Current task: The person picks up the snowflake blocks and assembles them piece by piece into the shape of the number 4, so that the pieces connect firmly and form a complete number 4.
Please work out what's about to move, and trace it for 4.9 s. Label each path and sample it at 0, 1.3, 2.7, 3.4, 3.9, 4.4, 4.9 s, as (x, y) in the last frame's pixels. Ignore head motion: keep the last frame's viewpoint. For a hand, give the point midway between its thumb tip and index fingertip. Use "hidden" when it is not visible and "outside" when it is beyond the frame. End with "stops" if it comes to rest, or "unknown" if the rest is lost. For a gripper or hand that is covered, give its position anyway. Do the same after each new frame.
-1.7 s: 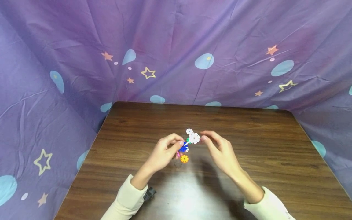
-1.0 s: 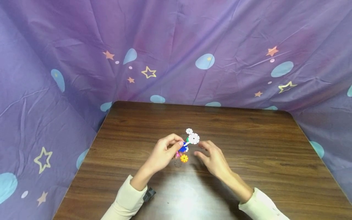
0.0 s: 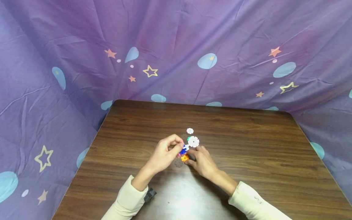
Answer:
yellow snowflake block: (185, 158) (206, 140) (205, 143) (203, 142) (203, 143) (205, 143) (207, 145)
left hand: (188, 145) (190, 142) (190, 145) (190, 146) (191, 145) (190, 143) (178, 133)
right hand: (190, 158) (210, 138) (210, 141) (209, 141) (208, 141) (208, 142) (211, 144)

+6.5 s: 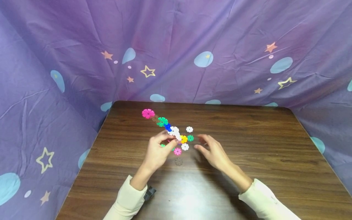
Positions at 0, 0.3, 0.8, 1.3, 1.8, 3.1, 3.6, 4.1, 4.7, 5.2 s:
multicolored snowflake block assembly: (168, 127) (168, 128) (170, 129) (170, 129) (169, 128) (174, 131) (179, 133) (178, 134) (173, 130) (171, 130)
brown snowflake block: (179, 161) (179, 161) (179, 161) (183, 160) (189, 149) (189, 136) (190, 135) (189, 134) (186, 135) (185, 135)
left hand: (183, 140) (184, 140) (186, 141) (186, 141) (185, 141) (189, 141) (191, 141) (190, 141) (186, 140) (185, 140)
right hand: (200, 141) (196, 145) (184, 159) (190, 158) (194, 149) (199, 134) (197, 134) (195, 135) (198, 132) (201, 142)

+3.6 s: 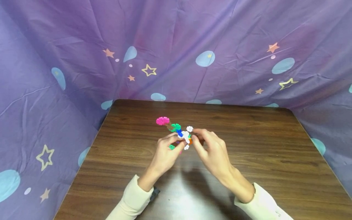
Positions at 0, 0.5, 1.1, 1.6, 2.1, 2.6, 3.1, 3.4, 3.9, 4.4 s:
multicolored snowflake block assembly: (179, 133) (179, 133) (174, 129) stops
right hand: (198, 134) (195, 134) (199, 132) (202, 142) (200, 147) (198, 148) (194, 147) (192, 147) (191, 148) (189, 146)

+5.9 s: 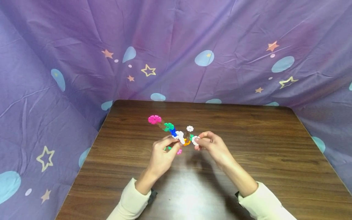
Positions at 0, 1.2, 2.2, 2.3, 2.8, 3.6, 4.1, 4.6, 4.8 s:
white snowflake block: (196, 141) (198, 133) (192, 133) stops
right hand: (201, 138) (205, 131) (198, 133) (197, 133) (203, 128) (204, 138) (204, 140) (199, 141) (197, 139)

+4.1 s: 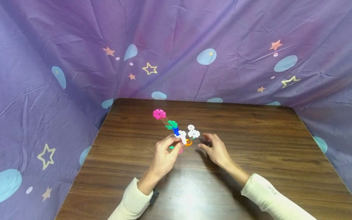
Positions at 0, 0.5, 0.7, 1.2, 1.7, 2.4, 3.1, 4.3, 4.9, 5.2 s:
green snowflake block: (194, 137) hidden hidden hidden (194, 142) (207, 128) (208, 128) (203, 131) stops
right hand: (205, 139) (200, 140) (199, 138) (198, 136) (202, 137) (212, 125) (214, 125) (210, 130) (208, 131) (208, 131)

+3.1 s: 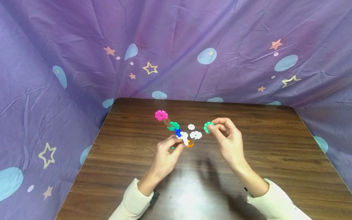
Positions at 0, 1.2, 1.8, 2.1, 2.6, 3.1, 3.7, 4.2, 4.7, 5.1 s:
multicolored snowflake block assembly: (178, 133) (179, 131) (179, 130) (179, 131) (180, 130) (178, 129) (176, 128) (177, 128) (172, 127) (174, 124)
yellow snowflake block: (190, 144) (190, 145) (190, 146) (191, 146) (190, 146) (190, 146) (187, 144) (187, 145) (187, 141) (181, 141)
green snowflake block: (209, 127) (203, 130) (202, 132) (201, 132) (199, 133) (197, 132) (193, 131) (190, 132) (192, 128) (194, 130)
left hand: (190, 143) (190, 143) (190, 143) (190, 143) (190, 144) (190, 143) (188, 141) (187, 142) (187, 138) (186, 136)
right hand: (214, 124) (210, 129) (209, 131) (208, 131) (206, 131) (203, 128) (199, 127) stops

